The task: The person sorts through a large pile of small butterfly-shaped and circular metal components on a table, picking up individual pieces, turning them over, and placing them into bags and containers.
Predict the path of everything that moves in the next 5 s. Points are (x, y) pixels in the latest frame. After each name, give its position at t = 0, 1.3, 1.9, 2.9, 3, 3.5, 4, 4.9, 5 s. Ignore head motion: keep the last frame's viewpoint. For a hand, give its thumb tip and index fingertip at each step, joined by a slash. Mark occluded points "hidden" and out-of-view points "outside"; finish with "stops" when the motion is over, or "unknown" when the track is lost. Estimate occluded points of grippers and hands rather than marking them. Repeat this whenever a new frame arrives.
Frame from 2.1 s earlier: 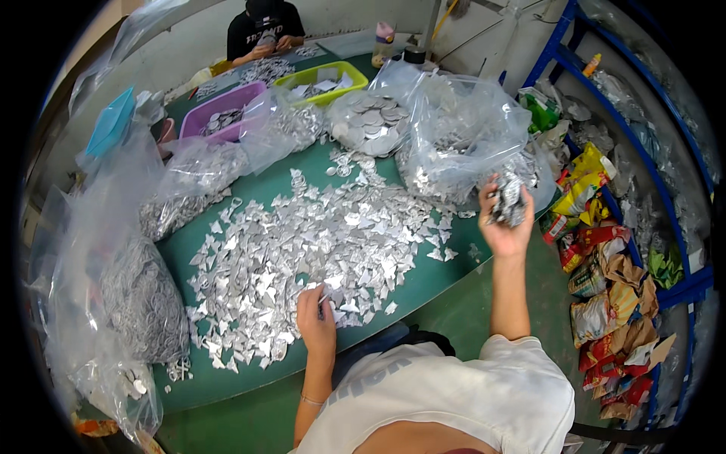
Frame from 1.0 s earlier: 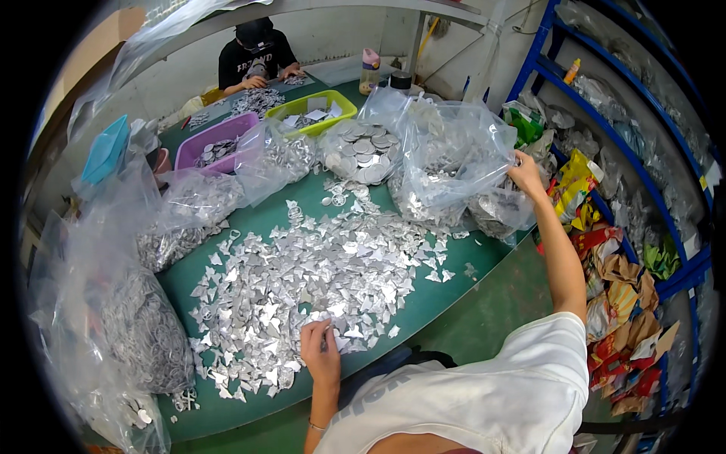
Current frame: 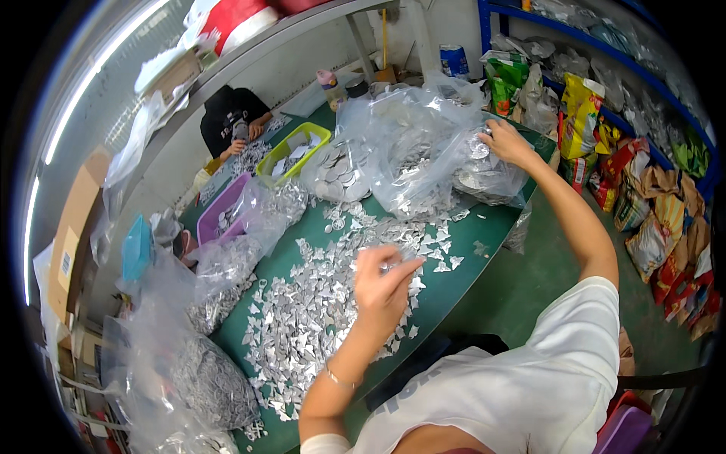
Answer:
clear plastic bag of shiny metal pieces: (490, 173) (490, 153) (486, 142) (491, 152) stops
left hand: (407, 267)/(414, 260) (444, 114)/(439, 122) (414, 105)/(419, 116) (454, 155)/(439, 156) (463, 157)/(453, 156) (451, 163)/(466, 150) (373, 317)/(360, 297) (372, 310)/(360, 294) unknown
right hand: (480, 136)/(488, 125) (513, 166)/(519, 134) (534, 86)/(534, 100) (505, 191)/(515, 185) (511, 187)/(515, 182) (491, 189)/(484, 176) (401, 287)/(389, 270) (389, 243)/(379, 236) (376, 243)/(368, 235)

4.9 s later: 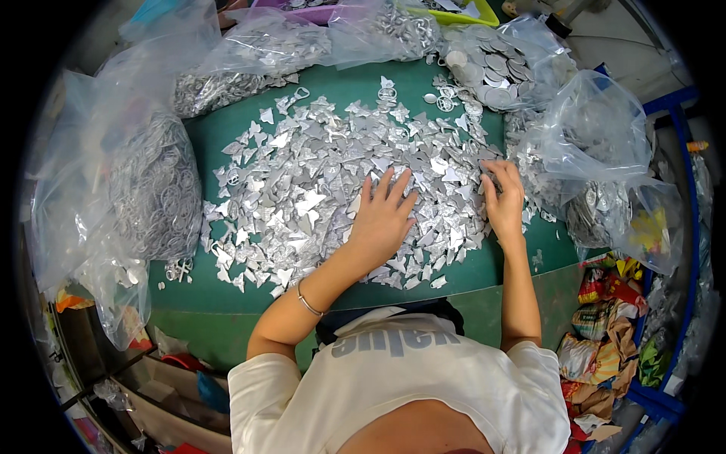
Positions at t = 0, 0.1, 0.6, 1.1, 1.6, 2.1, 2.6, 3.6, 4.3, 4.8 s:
right hand: (486, 176)/(485, 162) (477, 165)/(477, 151) (524, 195)/(514, 186) (499, 200)/(498, 184) (530, 219)/(527, 210) (500, 232)/(509, 224) (529, 208)/(525, 203) (517, 187)/(528, 186) (519, 190)/(516, 183) (480, 176)/(484, 167)

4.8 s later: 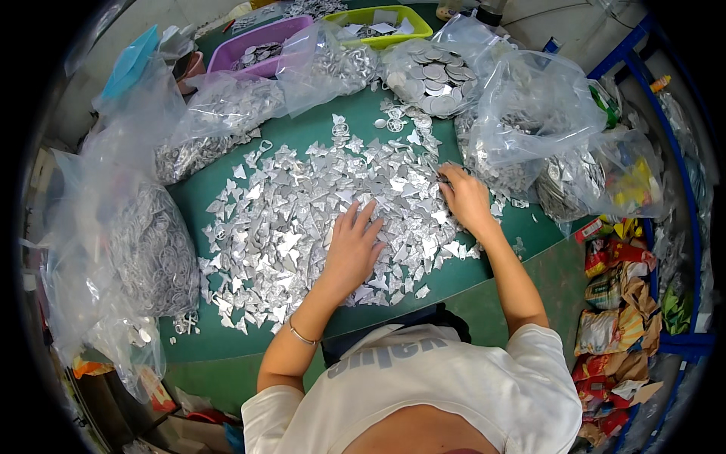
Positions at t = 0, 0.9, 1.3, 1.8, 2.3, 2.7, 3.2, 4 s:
oval metal pendant: hidden (452, 184) (450, 220) (493, 204) (635, 155) hidden hidden hidden
round openwork metal pieces: hidden hidden (434, 199) (493, 182) (470, 202) (455, 214) (474, 235) (423, 273)
right hand: (442, 184)/(444, 174) (447, 178)/(441, 182) (446, 194)/(436, 195) (502, 181)/(494, 177) (631, 148)/(631, 144) (460, 208)/(451, 198) (467, 230)/(466, 221) (461, 243)/(462, 226)

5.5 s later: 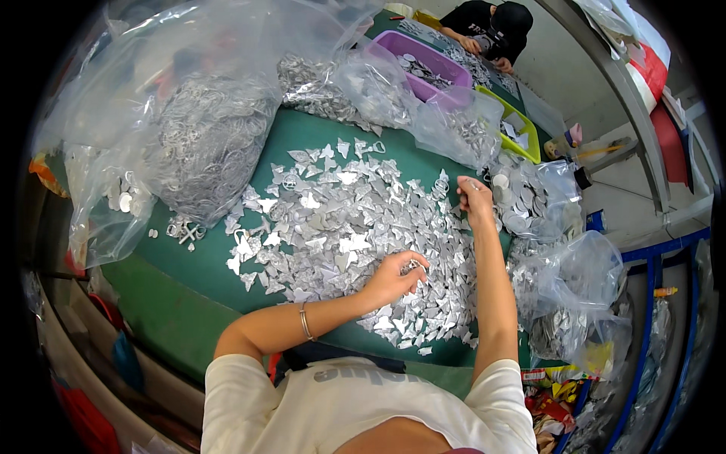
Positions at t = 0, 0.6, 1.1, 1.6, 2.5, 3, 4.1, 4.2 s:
round openwork metal pieces: (411, 267) (414, 267) (414, 268) (415, 267) (416, 267) (412, 255) (393, 274) (392, 274)
small metal ring charm: (461, 190) (443, 94) (489, 133) hidden hidden hidden hidden hidden
T-shaped metal piece with loop: (373, 148) (373, 148) (373, 148) (373, 148) (371, 156) (417, 193) (629, 293) (639, 289)
left hand: (421, 272)/(426, 268) (422, 274)/(427, 269) (424, 274)/(429, 270) (424, 274)/(428, 270) (426, 272)/(430, 269) (417, 254)/(424, 249) (403, 267)/(410, 259) (403, 267)/(410, 259)
right hand: (458, 180)/(457, 179) (444, 101)/(445, 96) (487, 137)/(489, 134) (441, 184)/(452, 183) (372, 163)/(373, 148) (423, 183)/(413, 182) (614, 303)/(621, 295) (627, 303)/(634, 297)

